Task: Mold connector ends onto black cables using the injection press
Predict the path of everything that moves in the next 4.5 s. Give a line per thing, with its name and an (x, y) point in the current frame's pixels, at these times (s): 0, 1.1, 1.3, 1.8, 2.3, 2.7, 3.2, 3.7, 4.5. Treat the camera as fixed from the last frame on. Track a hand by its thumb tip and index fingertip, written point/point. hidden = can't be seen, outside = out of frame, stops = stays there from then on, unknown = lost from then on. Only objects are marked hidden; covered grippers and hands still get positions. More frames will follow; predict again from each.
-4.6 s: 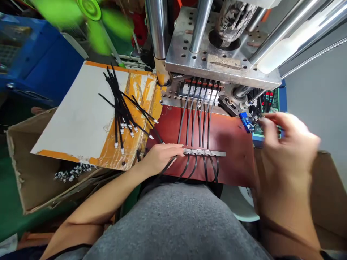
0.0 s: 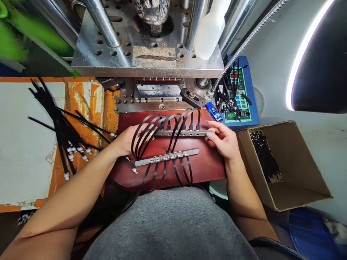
left hand: (156, 136)/(157, 128) (154, 140)/(161, 134) (156, 141)/(161, 133) (155, 142)/(161, 133) (155, 142)/(161, 135) (156, 142)/(163, 133) (155, 142)/(161, 135) stops

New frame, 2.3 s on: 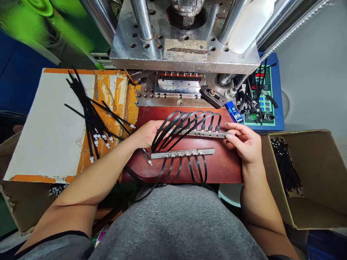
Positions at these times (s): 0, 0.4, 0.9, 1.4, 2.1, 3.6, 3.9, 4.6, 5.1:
metal cable holder bar: (200, 134) (199, 134) (201, 134) (202, 135) (202, 135) (201, 132) (194, 132) (189, 131) (187, 134)
bunch of black cables: (183, 124) (182, 125) (181, 125) (179, 125) (178, 124) (183, 130) (182, 151) (181, 149) (173, 147)
right hand: (227, 136)/(228, 124) (227, 136)/(228, 124) (229, 135)/(229, 125) (229, 134)/(229, 125) (230, 135)/(231, 126) (227, 133)/(226, 125) (221, 135)/(219, 130) (209, 128)/(200, 119) (189, 136)/(179, 127)

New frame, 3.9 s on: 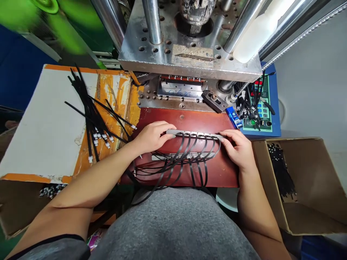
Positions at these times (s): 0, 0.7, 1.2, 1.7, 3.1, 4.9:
metal cable holder bar: (183, 156) (183, 156) (183, 156) (183, 156) (181, 86) hidden
bunch of black cables: (182, 153) (181, 151) (173, 150) (185, 119) (197, 126) (197, 126)
bunch of black cables: (185, 173) (185, 173) (185, 173) (185, 173) (180, 119) (180, 126)
left hand: (174, 135)/(177, 131) (169, 134)/(173, 127) (177, 140)/(171, 151) (165, 129)/(167, 117) (169, 84)/(174, 78) unknown
right hand: (222, 139)/(220, 134) (211, 132)/(202, 122) (190, 139)/(181, 130) (213, 127)/(211, 121) (198, 82)/(193, 80) (215, 184)/(212, 182)

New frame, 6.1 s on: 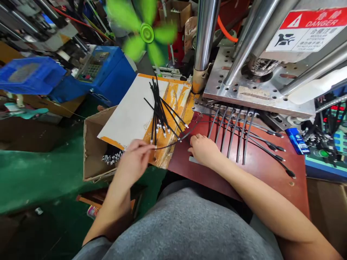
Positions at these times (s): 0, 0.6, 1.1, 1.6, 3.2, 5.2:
metal cable holder bar: (204, 162) (204, 162) (212, 163) (227, 168) (215, 164) (217, 166)
bunch of black cables: hidden (168, 120) (198, 140) (261, 206) (239, 191) (227, 183)
black cable with white connector: (171, 144) (146, 112) (186, 148) (224, 183) (217, 181) hidden
left hand: (147, 149)/(153, 146) (139, 135)/(145, 135) (199, 162)/(209, 166) (217, 165)/(220, 169) (193, 149)/(200, 155) (147, 142)/(143, 140)
right hand: (191, 147)/(193, 144) (180, 135)/(179, 134) (219, 146)/(213, 149) (265, 185)/(252, 181) (248, 177)/(237, 172) (245, 185)/(241, 172)

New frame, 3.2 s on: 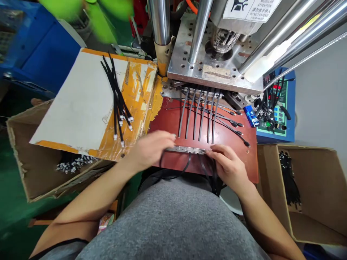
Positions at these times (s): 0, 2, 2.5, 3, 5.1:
metal cable holder bar: hidden hidden hidden (205, 75) (209, 95)
bunch of black cables: (198, 116) (198, 116) (198, 116) (198, 116) (188, 125)
bunch of black cables: (209, 170) (200, 165) (198, 165) (198, 164) (192, 162)
black cable with white connector: hidden (109, 118) (136, 138) (166, 161) (170, 158)
left hand: (160, 140)/(169, 144) (108, 140)/(103, 139) unknown
right hand: (215, 156)/(205, 154) (214, 163)/(210, 153) (214, 158)/(211, 148) (214, 157)/(211, 147) (229, 116)/(230, 116)

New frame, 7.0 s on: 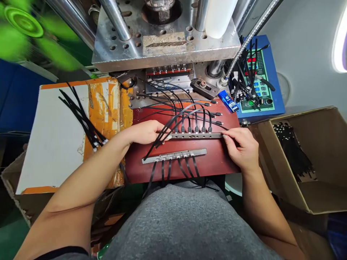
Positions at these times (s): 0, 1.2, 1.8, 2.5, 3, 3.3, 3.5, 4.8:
metal cable holder bar: (194, 136) (196, 132) (194, 131) (195, 130) (194, 129) (193, 127) (193, 127) (186, 132)
bunch of black cables: (180, 112) (183, 115) (182, 117) (184, 115) (185, 106) (185, 103) (185, 103) (182, 102)
left hand: (170, 141)/(165, 143) (170, 141)/(170, 142) (171, 142)/(169, 142) (170, 141)/(169, 140) (156, 116)/(171, 136) (154, 107)/(170, 135) (155, 106)/(170, 135) (171, 140)/(172, 140)

